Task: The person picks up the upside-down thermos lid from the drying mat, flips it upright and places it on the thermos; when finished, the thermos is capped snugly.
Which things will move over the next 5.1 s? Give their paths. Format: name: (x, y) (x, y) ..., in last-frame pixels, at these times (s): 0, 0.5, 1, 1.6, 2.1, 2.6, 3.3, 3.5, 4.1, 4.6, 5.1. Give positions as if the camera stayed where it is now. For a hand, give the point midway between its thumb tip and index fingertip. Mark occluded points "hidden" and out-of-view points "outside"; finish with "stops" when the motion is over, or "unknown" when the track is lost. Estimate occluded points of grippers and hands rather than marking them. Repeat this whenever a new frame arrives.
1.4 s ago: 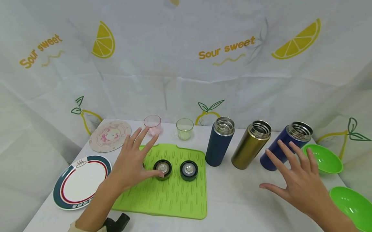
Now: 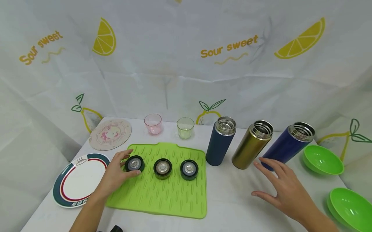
dark blue thermos lid: (134, 164) (136, 164) (136, 164) (149, 157) (172, 157) (185, 160) (202, 159) (205, 160) (211, 161) stops
left hand: (140, 162) (141, 164) (142, 165) (157, 157) (179, 158) (193, 162) (210, 161) (212, 162) (211, 156) (210, 157) (211, 160)
right hand: (256, 180) (254, 179) (249, 178) (244, 177) (236, 176) (229, 176) (221, 165) (219, 163) (222, 163) (222, 165) (226, 162)

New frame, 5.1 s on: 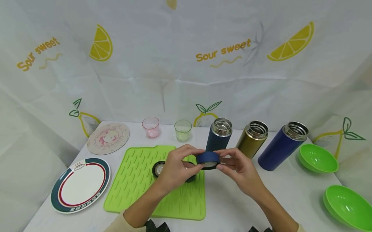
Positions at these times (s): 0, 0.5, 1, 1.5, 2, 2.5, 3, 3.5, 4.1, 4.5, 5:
dark blue thermos lid: (208, 160) (209, 161) (210, 162) (206, 164) (202, 161) (198, 160) (196, 162) (195, 160) (190, 148) (186, 133) (195, 129)
dark teal-blue thermos: (219, 142) (219, 142) (219, 142) (219, 142) (219, 142) (219, 142) (219, 142) (218, 144) (214, 144) (214, 146) (213, 150)
left hand: (209, 161) (211, 162) (212, 159) (210, 166) (206, 165) (204, 165) (202, 166) (201, 164) (195, 152) (189, 138) (198, 134)
right hand: (223, 163) (221, 162) (221, 166) (219, 170) (225, 163) (231, 148) (225, 146) (224, 143) (221, 144) (220, 145) (216, 149)

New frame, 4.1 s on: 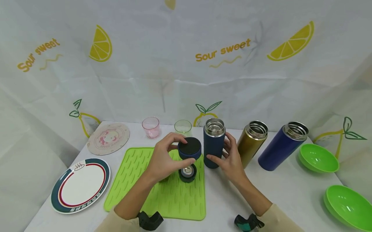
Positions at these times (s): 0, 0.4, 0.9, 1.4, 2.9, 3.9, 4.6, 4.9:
dark blue thermos lid: (189, 148) (185, 133) (194, 130) (199, 134) stops
dark teal-blue thermos: (213, 144) (213, 146) (212, 150) stops
left hand: (194, 152) (188, 138) (197, 134) (202, 138) (206, 139) (210, 134) (211, 136) (210, 140)
right hand: (221, 144) (220, 145) (216, 149) stops

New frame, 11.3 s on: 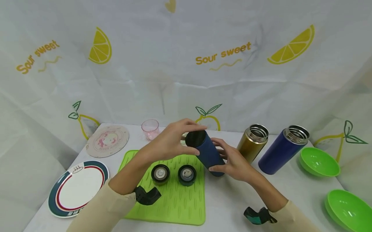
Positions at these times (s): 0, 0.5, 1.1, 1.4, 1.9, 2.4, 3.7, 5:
dark blue thermos lid: (197, 139) (212, 131) (221, 128) stops
dark teal-blue thermos: (210, 156) (211, 151) (217, 148) (219, 149) (219, 149) (220, 146) stops
gold thermos lid: (160, 174) (160, 174) (160, 174) (160, 174) (160, 174) (161, 174) (171, 157) (210, 160)
left hand: (207, 141) (182, 142) (168, 154) (165, 160) (164, 175) (166, 176) (176, 159) (215, 162)
right hand: (213, 154) (218, 149) (222, 147) (223, 148) (223, 148) (223, 148) (240, 157) (223, 164)

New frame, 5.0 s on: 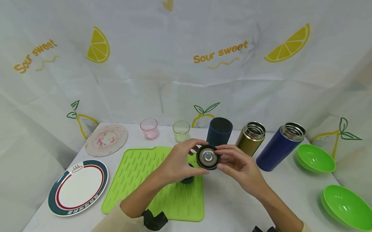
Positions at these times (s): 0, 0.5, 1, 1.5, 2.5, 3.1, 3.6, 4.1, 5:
gold thermos lid: (208, 157) (209, 159) (209, 158) (210, 157) (209, 158) (209, 160) (206, 160) (201, 160) (201, 160)
left hand: (213, 159) (209, 152) (209, 157) (210, 157) (213, 159) (214, 165) (210, 164) (206, 165) (205, 165)
right hand: (222, 161) (222, 163) (224, 165) (223, 160) (222, 161) (222, 165) (227, 164) (263, 148) (253, 147)

